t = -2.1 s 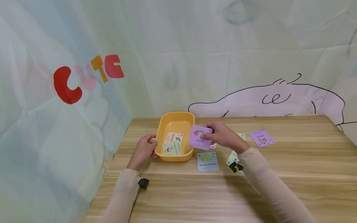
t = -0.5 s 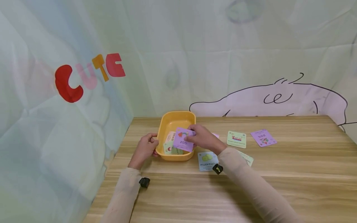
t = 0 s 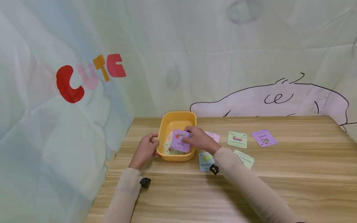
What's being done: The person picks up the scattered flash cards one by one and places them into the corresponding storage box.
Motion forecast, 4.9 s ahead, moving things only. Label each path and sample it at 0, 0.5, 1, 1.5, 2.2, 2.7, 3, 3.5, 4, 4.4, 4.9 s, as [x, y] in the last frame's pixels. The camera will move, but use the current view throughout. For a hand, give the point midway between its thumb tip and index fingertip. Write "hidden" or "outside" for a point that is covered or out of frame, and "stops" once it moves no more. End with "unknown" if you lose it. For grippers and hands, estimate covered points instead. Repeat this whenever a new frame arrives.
purple "zoo" flash card: [181, 141] [179, 140] [179, 138] [179, 139] [179, 139] [179, 143] [176, 146] stops
right hand: [176, 139] [175, 139] [175, 138] [174, 138] [175, 137] [174, 137] [174, 137] [174, 137] [176, 135] [181, 137] [192, 138]

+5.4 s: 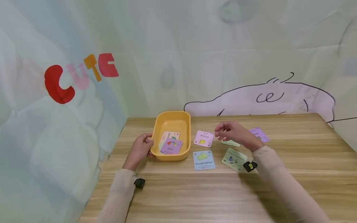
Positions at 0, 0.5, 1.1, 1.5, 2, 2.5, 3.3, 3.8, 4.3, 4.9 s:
right hand: [208, 133] [228, 130] [246, 129] [250, 137] stops

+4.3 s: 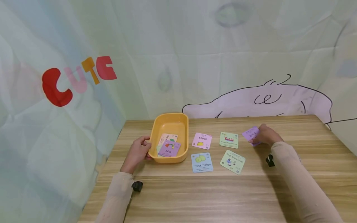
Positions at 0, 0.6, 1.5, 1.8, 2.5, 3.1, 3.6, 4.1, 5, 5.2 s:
purple "park" flash card: [253, 136] [253, 135] [254, 135] [255, 134] [255, 131] [250, 127] [238, 126] [226, 125] [204, 128] [200, 128]
right hand: [247, 136] [247, 137] [248, 136] [249, 135] [247, 132] [242, 127] [230, 124] [218, 125] [197, 128] [193, 129]

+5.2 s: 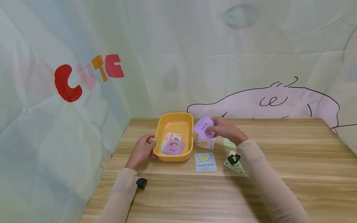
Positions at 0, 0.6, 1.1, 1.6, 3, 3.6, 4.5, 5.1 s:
purple "park" flash card: [205, 128] [193, 130] [186, 133] [179, 136] [177, 135] stops
right hand: [198, 128] [186, 130] [179, 133] [173, 135] [172, 136] stops

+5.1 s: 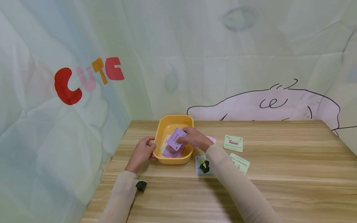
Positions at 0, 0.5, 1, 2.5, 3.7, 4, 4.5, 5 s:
purple "park" flash card: [177, 139] [174, 146] [171, 151] stops
right hand: [171, 139] [171, 139] [171, 138] [192, 136] [225, 154] [228, 159] [229, 163] [229, 163]

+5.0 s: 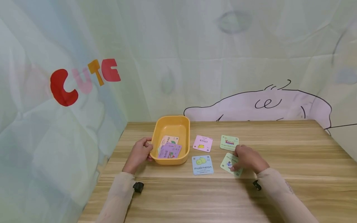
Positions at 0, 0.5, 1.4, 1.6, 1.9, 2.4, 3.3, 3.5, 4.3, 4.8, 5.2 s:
green "Teachers' Day" flash card: [232, 165] [232, 163] [231, 158] [230, 155] [228, 149] [222, 143] [206, 141] [203, 140] [192, 139] [186, 139] [182, 139]
right hand: [226, 163] [226, 160] [224, 154] [223, 151] [221, 145] [215, 140] [200, 137] [197, 137] [187, 136] [181, 136] [177, 136]

